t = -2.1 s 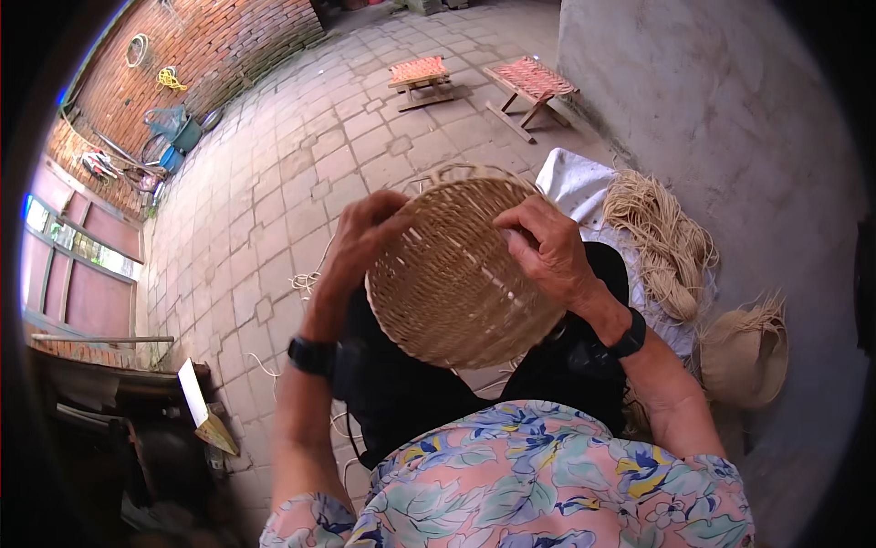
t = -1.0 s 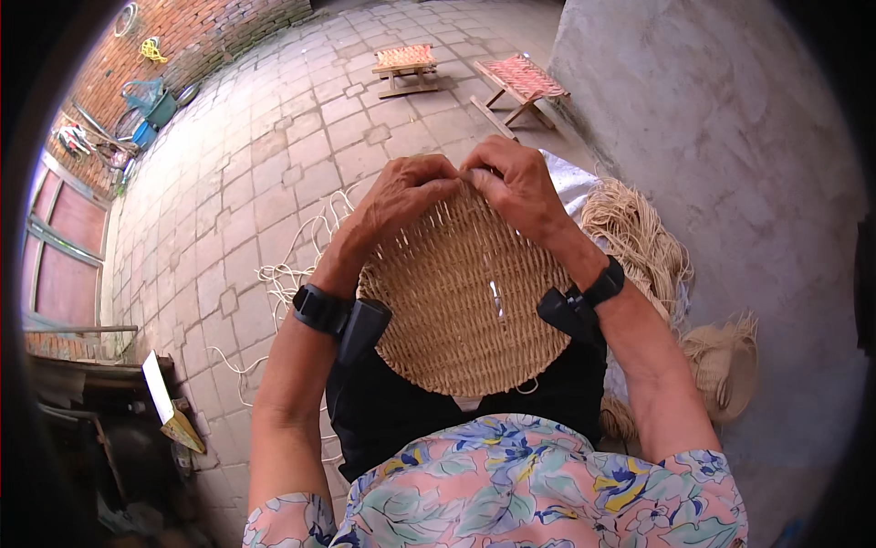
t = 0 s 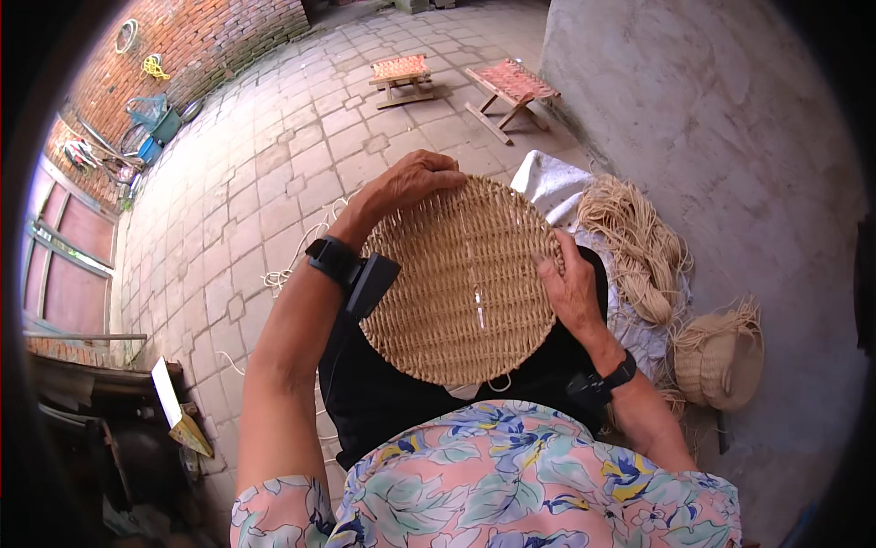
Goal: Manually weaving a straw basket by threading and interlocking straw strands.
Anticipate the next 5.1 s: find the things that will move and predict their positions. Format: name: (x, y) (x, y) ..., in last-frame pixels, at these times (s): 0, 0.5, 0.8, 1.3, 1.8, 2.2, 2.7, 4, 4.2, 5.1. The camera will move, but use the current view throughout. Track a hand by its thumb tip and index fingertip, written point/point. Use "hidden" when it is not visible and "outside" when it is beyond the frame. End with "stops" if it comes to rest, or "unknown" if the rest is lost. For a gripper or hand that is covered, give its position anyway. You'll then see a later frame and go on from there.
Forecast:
right hand: (537, 256)/(553, 231) (497, 262)/(486, 258) (481, 252)/(464, 261) (488, 297)/(476, 304) (523, 306)/(510, 308) (486, 225)/(468, 227) (479, 252)/(456, 261) (505, 241)/(487, 237) (503, 228)/(486, 223) (495, 226)/(477, 223)

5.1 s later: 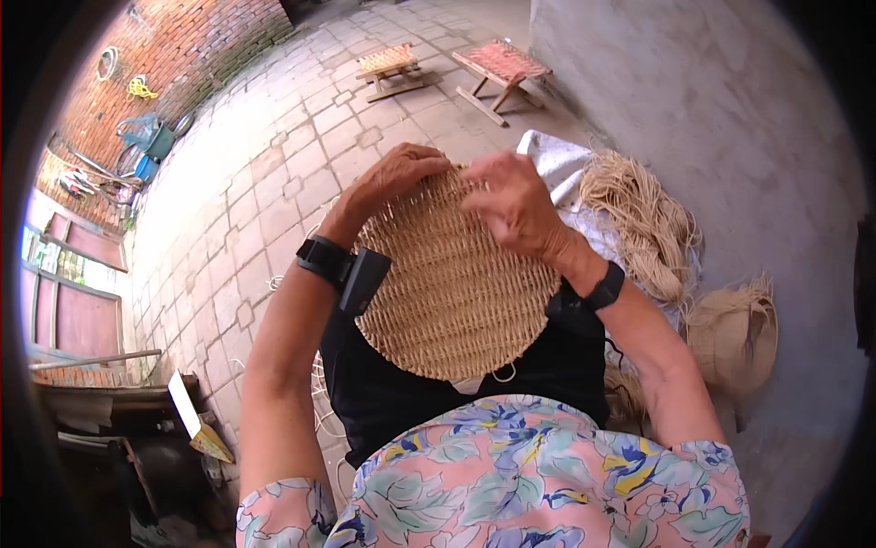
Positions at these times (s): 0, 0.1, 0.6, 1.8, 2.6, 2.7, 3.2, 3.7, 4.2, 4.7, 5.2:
round unfinished straw basket: (456, 274) (454, 273) (449, 266) (461, 279) (457, 271) (457, 272) (459, 271) (469, 274) (474, 274) (474, 279) (469, 271)
left hand: (443, 165)/(445, 172) (440, 166)/(447, 165) (434, 157)/(432, 166) (460, 261)/(455, 233) (454, 231)/(468, 227) (448, 225)/(456, 223) (434, 232)/(434, 219) (464, 257)/(458, 237) (465, 255)/(460, 236) (467, 263)/(465, 247) (481, 284)/(472, 279)
right hand: (486, 214)/(467, 213) (489, 214)/(463, 208) (540, 231)/(543, 212) (500, 262)/(498, 253) (502, 260)/(501, 251) (501, 259)/(500, 250) (499, 253)/(499, 243) (491, 243)/(495, 234) (489, 238)/(497, 231) (493, 244)/(496, 240) (499, 265)/(498, 261)

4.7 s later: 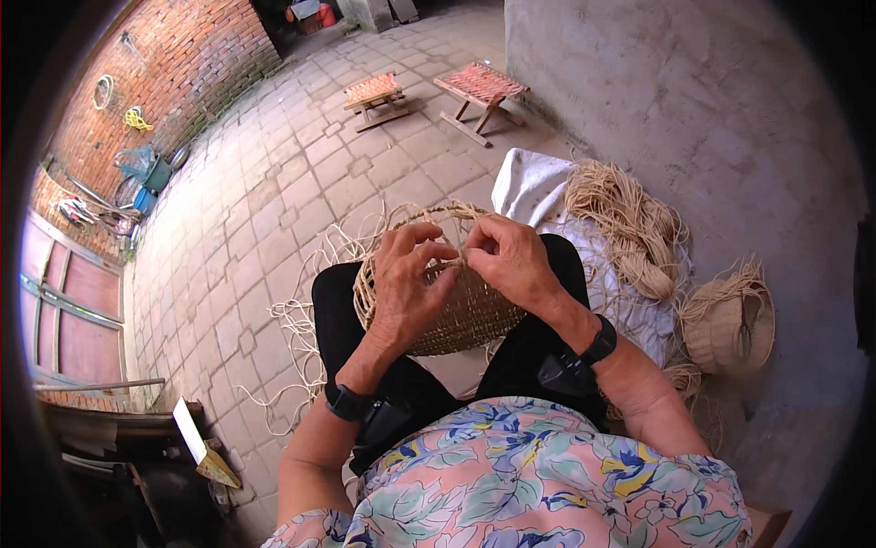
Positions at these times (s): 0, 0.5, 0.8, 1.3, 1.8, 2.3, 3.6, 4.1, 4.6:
round unfinished straw basket: (458, 285) (454, 278) (451, 279) (452, 276) (453, 279) (464, 279) (461, 275) (466, 280) (473, 269)
long straw weaving strand: hidden (464, 273) (460, 265) (470, 266) (466, 272) (467, 266) (488, 254) (490, 257) (522, 253)
left hand: (451, 271)/(448, 256) (466, 289)/(457, 285) (463, 287)/(454, 284) (461, 285)/(449, 279) (461, 282)/(452, 267) (466, 282)/(457, 269) (466, 285)/(468, 274) (456, 287)/(454, 266) (489, 279)/(498, 274)
right hand: (474, 251)/(476, 248) (481, 271)/(480, 268) (465, 256)/(457, 227) (475, 254)/(472, 219) (485, 259)/(483, 252) (476, 273)/(475, 276) (505, 261)/(498, 255) (507, 264)/(502, 260) (541, 250)/(538, 253)

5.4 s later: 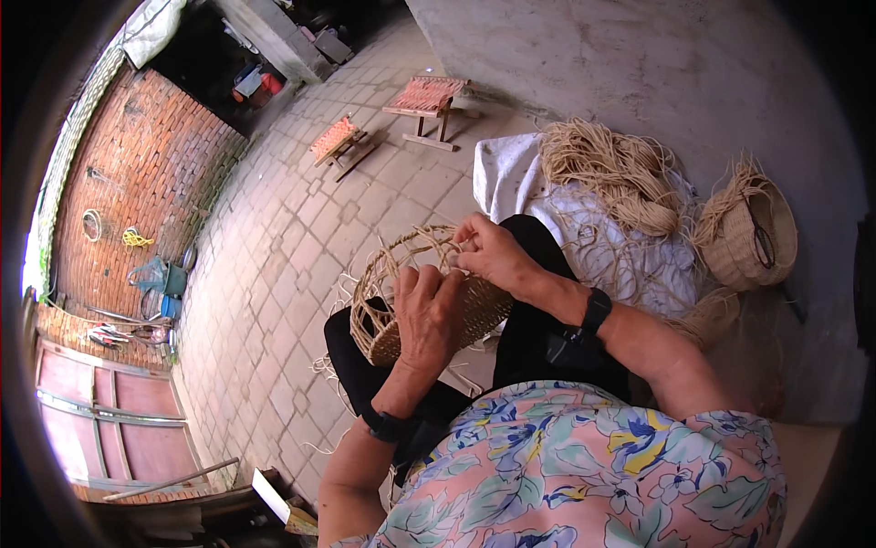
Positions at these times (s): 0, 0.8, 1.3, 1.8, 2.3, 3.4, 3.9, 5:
round unfinished straw basket: (431, 282) (429, 278) (411, 296) (421, 288) (436, 283) (434, 287) (427, 287) (440, 283)
long straw weaving strand: (454, 255) (555, 270) (418, 341) (546, 280) (532, 301) (577, 282) (547, 277) (488, 370)
left hand: (458, 287)/(460, 280) (463, 288)/(473, 266) (484, 302)/(487, 272) (485, 286)/(482, 269) (467, 272)/(465, 260) (401, 303)/(395, 298) (395, 306)/(393, 303) (391, 308)/(385, 304)
right hand: (456, 258)/(458, 244) (668, 263)/(671, 258) (491, 258)/(491, 254) (528, 223)/(531, 221) (485, 259)/(490, 260) (502, 237)/(500, 238) (465, 257)/(467, 245) (485, 258)/(491, 254)

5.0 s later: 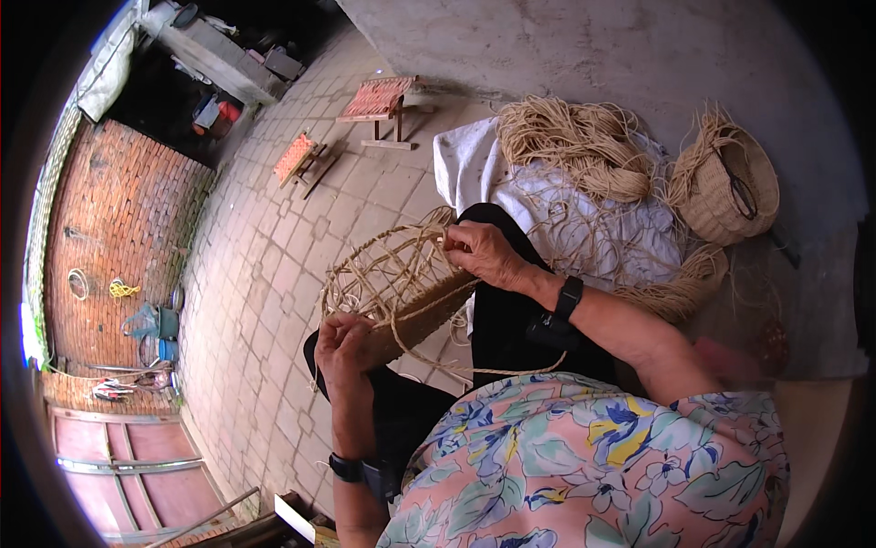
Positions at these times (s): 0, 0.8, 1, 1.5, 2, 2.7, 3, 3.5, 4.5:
round unfinished straw basket: (402, 290) (393, 282) (388, 288) (394, 288) (396, 303) (391, 299) (392, 299) (374, 313) (371, 318)
long straw weaving strand: (465, 370) (526, 224) (515, 234) (466, 255) (479, 238) (517, 218) (487, 237) (394, 254) (441, 271)
left hand: (358, 323)/(352, 320) (315, 325)/(301, 318) (318, 328)/(306, 322) (316, 341)/(303, 342) (328, 354)/(317, 355) (330, 343)/(324, 345) (333, 342)/(326, 342) (346, 344)/(337, 339) (366, 344)/(356, 335)
right hand: (446, 256)/(451, 251) (595, 202)/(597, 203) (641, 201)/(643, 201) (498, 246)/(503, 258) (506, 217)/(499, 190) (666, 166)/(671, 169) (499, 220)/(501, 214) (417, 266)/(409, 259) (380, 314)/(364, 319)

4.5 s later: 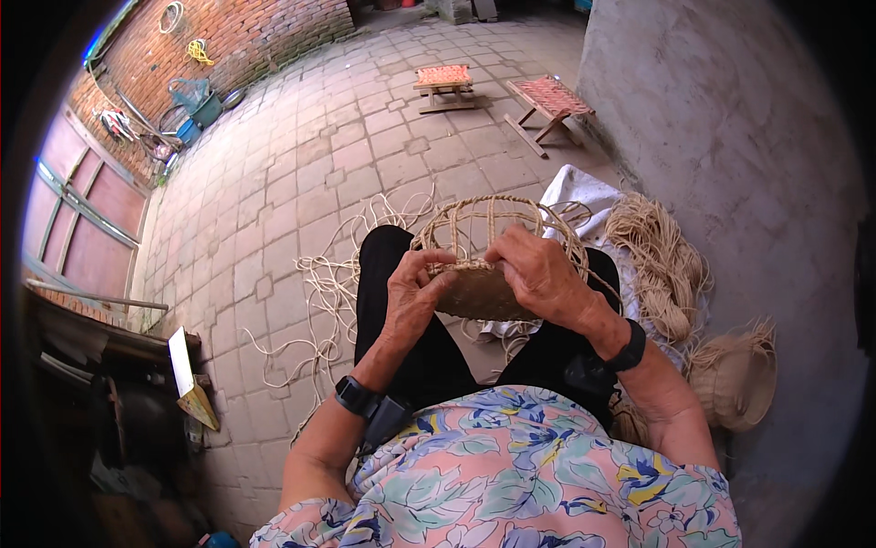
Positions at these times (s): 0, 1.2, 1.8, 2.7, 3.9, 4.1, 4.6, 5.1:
round unfinished straw basket: (490, 260) (510, 258) (518, 249) (532, 266) (506, 255) (504, 258) (509, 258) (518, 257)
long straw weaving strand: (597, 278) (628, 316) (624, 312) (624, 281) (607, 257) (601, 228) (589, 255) (593, 218)
left hand: (454, 276)/(450, 261) (489, 262)/(493, 258) (529, 269)/(544, 258) (536, 257)/(547, 259) (492, 287)/(512, 275) (492, 293)/(512, 275) (494, 293)/(511, 276) (524, 274)/(533, 254)
right hand: (509, 266)/(497, 258) (548, 269)/(544, 260) (551, 272)/(553, 267) (600, 278)/(584, 292) (582, 256)/(566, 264) (554, 239)/(545, 237) (532, 264)/(534, 254) (592, 270)/(589, 273)

